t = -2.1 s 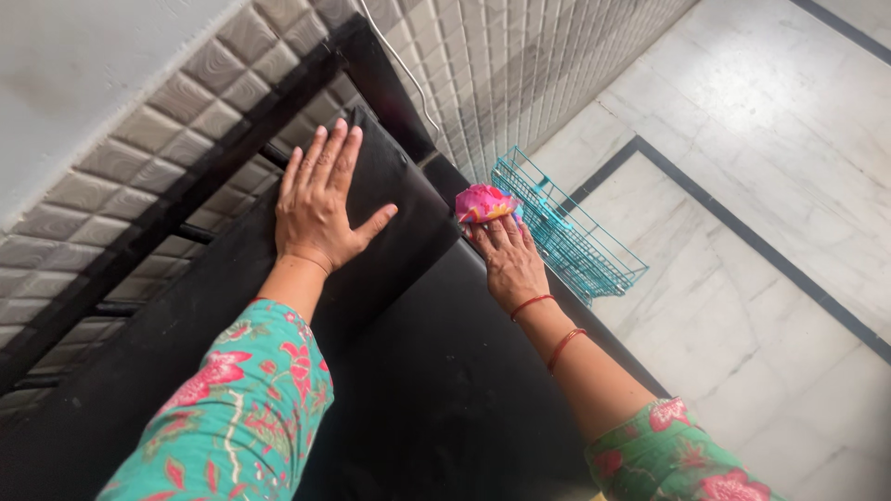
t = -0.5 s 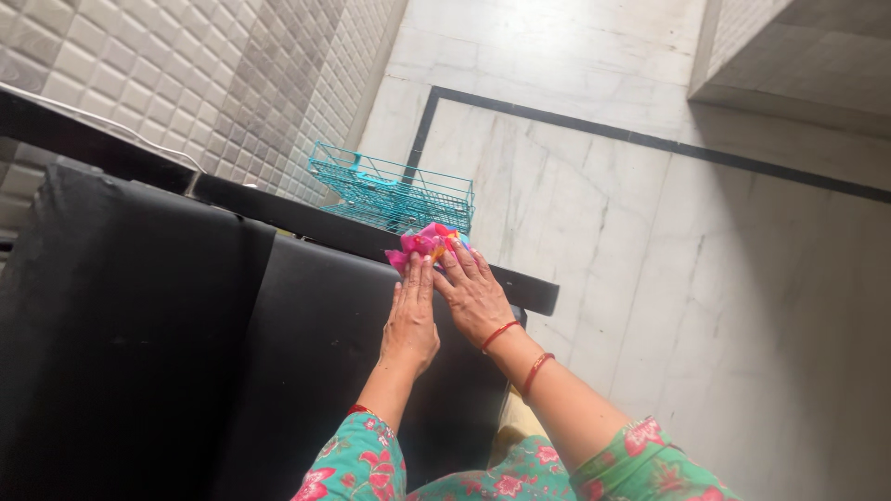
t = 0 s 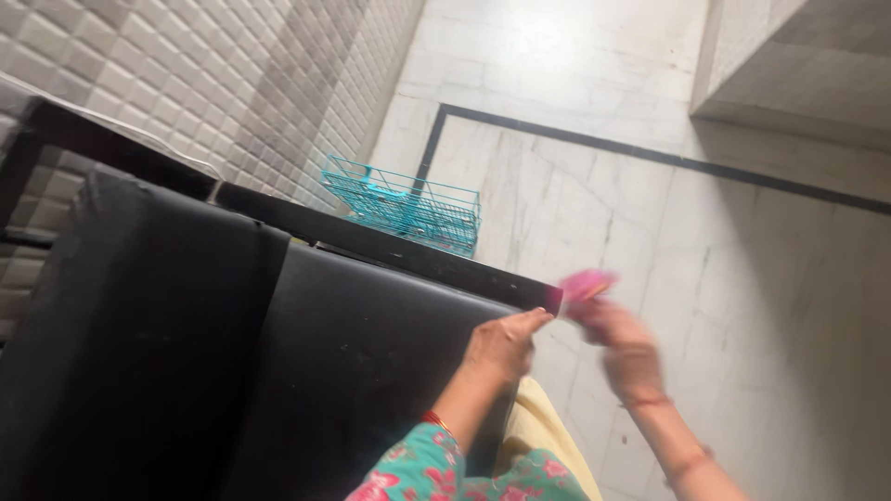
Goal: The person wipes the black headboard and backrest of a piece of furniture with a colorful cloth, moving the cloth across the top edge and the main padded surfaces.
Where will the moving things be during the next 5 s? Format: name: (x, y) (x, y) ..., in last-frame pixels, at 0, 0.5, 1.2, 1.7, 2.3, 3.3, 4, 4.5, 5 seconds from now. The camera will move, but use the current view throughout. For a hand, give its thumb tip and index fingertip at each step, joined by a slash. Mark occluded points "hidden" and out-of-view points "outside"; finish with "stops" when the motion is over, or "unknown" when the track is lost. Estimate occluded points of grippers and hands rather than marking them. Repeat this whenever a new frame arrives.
pink multicolored cloth: (585, 292) (441, 264) (326, 211) (356, 228) (370, 210) (298, 196) (360, 209) (293, 203) (309, 211)
left hand: (525, 334)/(548, 303) (423, 277)/(423, 267) (332, 220)/(340, 208) (338, 226)/(351, 223) (296, 228)/(322, 223) (313, 183)/(265, 186) (316, 191)/(267, 186) stops
right hand: (606, 329)/(577, 306) (528, 279)/(539, 247) (428, 252)/(426, 201) (424, 249)/(424, 200) (372, 230)/(360, 194) (296, 192)/(298, 197) (337, 204)/(330, 208) (309, 213)/(291, 204) (310, 226)/(313, 220)

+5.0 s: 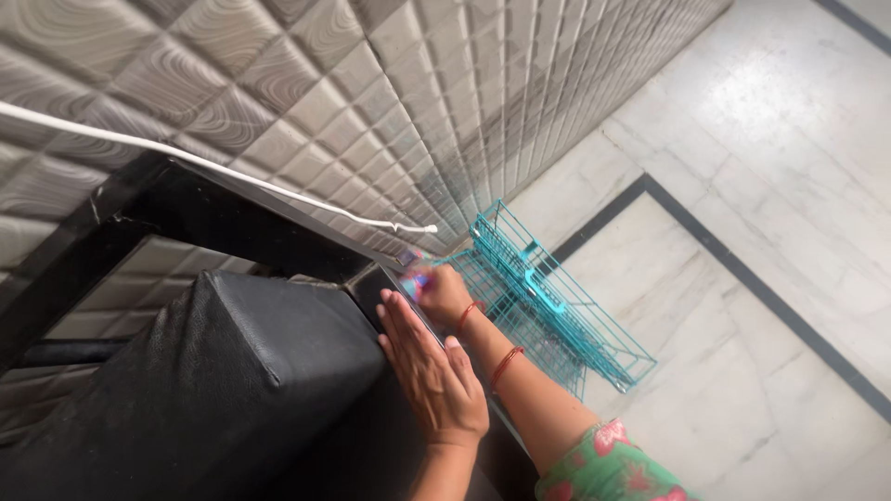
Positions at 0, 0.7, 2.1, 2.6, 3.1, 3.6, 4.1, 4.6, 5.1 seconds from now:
pink multicolored cloth: (415, 278) (458, 283) (492, 312) (445, 318) (521, 420) (508, 394) outside outside outside
right hand: (408, 299)/(414, 289) (446, 318)/(434, 305) (442, 333)/(430, 297) (459, 340)/(445, 318) (526, 425)/(512, 411) (532, 408)/(513, 394) outside outside outside

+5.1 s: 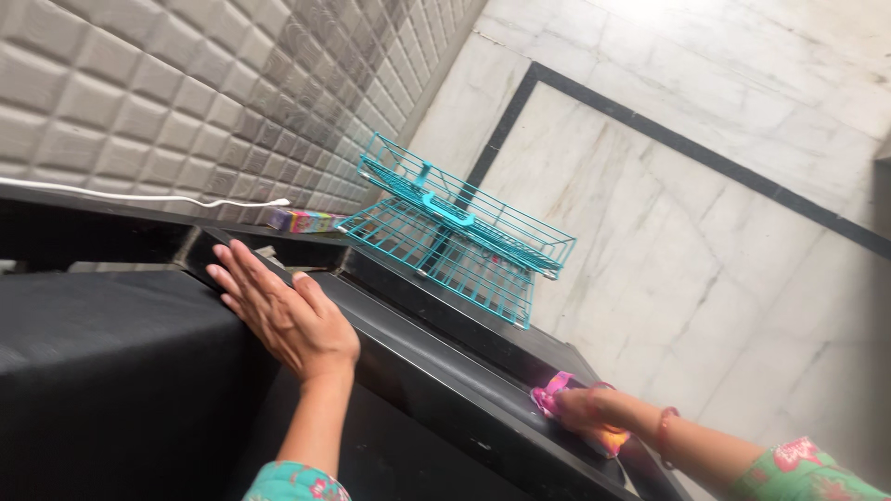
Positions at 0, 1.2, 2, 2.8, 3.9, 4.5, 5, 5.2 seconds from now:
pink multicolored cloth: (568, 404) (320, 263) (601, 426) (605, 411) (192, 239) (292, 328) (477, 425) (532, 456)
left hand: (304, 271)/(228, 242) (299, 276)/(219, 246) (280, 290)/(199, 263) outside/(364, 489) (318, 488)/(308, 445) outside/(280, 457) outside outside
right hand: (531, 403)/(526, 397) (322, 299)/(315, 285) (582, 412)/(588, 419) (639, 444)/(618, 398) (207, 286)/(207, 260) (314, 378)/(278, 337) (481, 476)/(443, 420) outside/(507, 452)

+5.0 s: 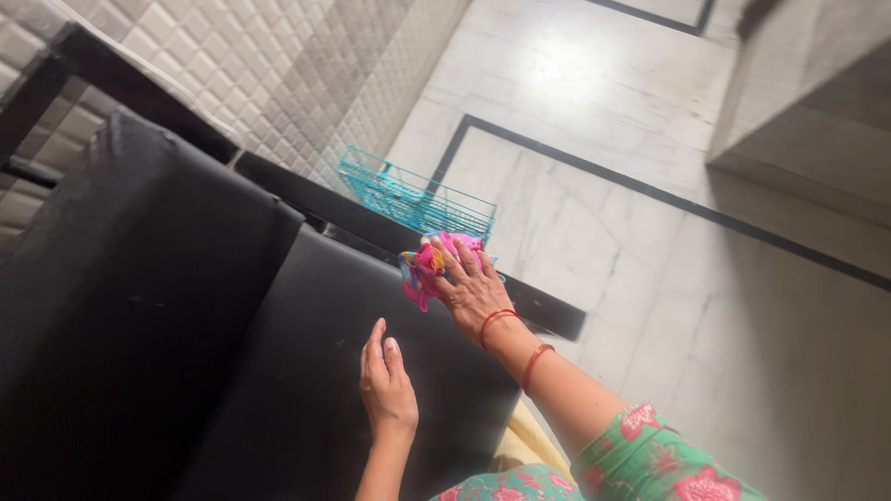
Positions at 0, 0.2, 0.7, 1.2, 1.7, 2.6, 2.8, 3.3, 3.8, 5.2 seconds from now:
pink multicolored cloth: (440, 264) (471, 277) (571, 344) (533, 329) (551, 303) (544, 298) (538, 298) (572, 293) (556, 298) (262, 428)
left hand: (389, 340)/(381, 321) (413, 341)/(407, 320) (492, 319)/(484, 297) (542, 278)/(530, 248) (546, 273)/(542, 241) (556, 265)/(550, 238) (553, 267)/(547, 239) (550, 266)/(539, 236) (459, 320)/(434, 287) outside/(234, 460)
right hand: (443, 296)/(421, 263) (473, 311)/(457, 277) (583, 365)/(573, 326) (555, 325)/(528, 306) (566, 304)/(536, 284) (551, 312)/(533, 299) (540, 321)/(531, 309) (566, 314)/(553, 294) (536, 314)/(528, 283) (261, 461)/(244, 430)

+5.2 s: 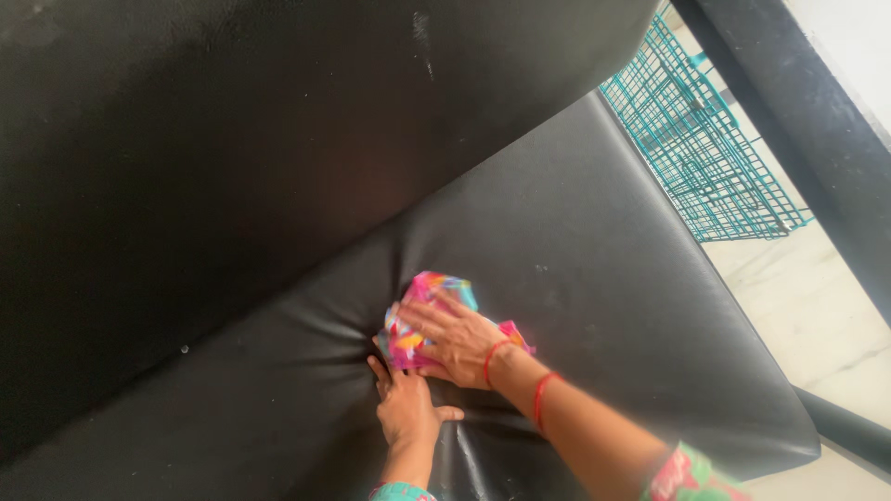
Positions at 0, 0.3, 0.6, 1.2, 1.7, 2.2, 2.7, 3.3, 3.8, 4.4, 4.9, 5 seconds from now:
pink multicolored cloth: (429, 317) (575, 134) (424, 244) (614, 118) (657, 206) (820, 363) (744, 483) (824, 412) (721, 343) (534, 337) (439, 336) (489, 246)
left hand: (460, 415)/(392, 330) (458, 416)/(386, 328) (464, 419)/(394, 332) (472, 425)/(397, 337) (482, 433)/(406, 345) (493, 434)/(424, 343) (519, 387)/(444, 335) (573, 374)/(507, 335) (518, 392)/(469, 355) (401, 382)/(346, 386) (387, 391)/(329, 397) (383, 396)/(325, 402)
right hand: (420, 355)/(410, 309) (522, 173)/(538, 156) (400, 297)/(388, 259) (539, 125)/(555, 75) (582, 208)/(635, 166) (736, 334)/(809, 316) outside/(712, 468) (735, 434)/(764, 400) (683, 381)/(688, 334) (541, 397)/(519, 373) (446, 378)/(431, 360) (483, 297)/(481, 284)

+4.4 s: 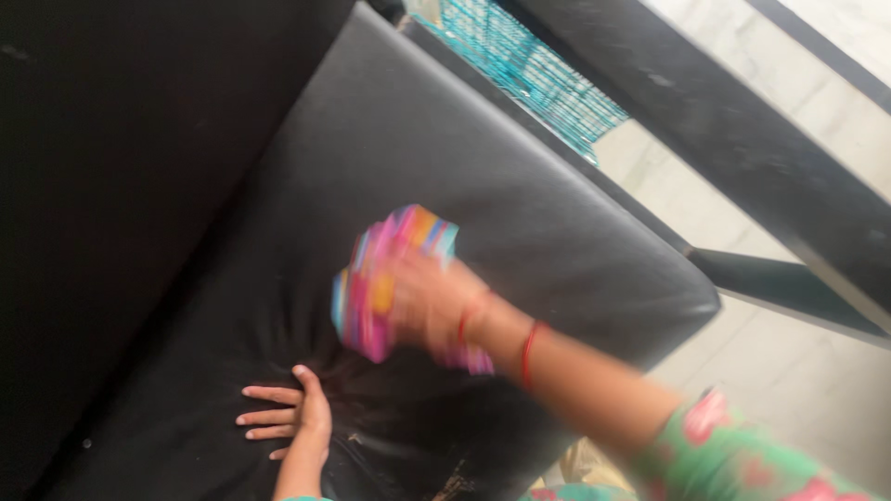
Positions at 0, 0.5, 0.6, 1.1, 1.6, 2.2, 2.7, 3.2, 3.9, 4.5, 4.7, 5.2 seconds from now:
pink multicolored cloth: (390, 278) (282, 310) (316, 205) (250, 241) (197, 337) (243, 302) (313, 201) (286, 295) outside (261, 446) (269, 484) (307, 398)
left hand: (300, 366)/(249, 390) (290, 379)/(237, 406) (287, 385)/(233, 413) (298, 381)/(246, 405) (322, 425)/(244, 429) (279, 457)/outside (293, 454)/outside (296, 450)/(202, 500) (309, 443)/(230, 490) (228, 470)/outside outside outside
right hand: (410, 332)/(387, 317) (299, 348)/(284, 336) (326, 257)/(326, 246) (178, 318)/(203, 289) (182, 406)/(197, 370) (235, 367)/(264, 338) (262, 261)/(273, 233) (252, 263)/(244, 237) outside/(127, 489) (290, 498)/(281, 459) (302, 500)/(293, 473) (321, 443)/(311, 393)

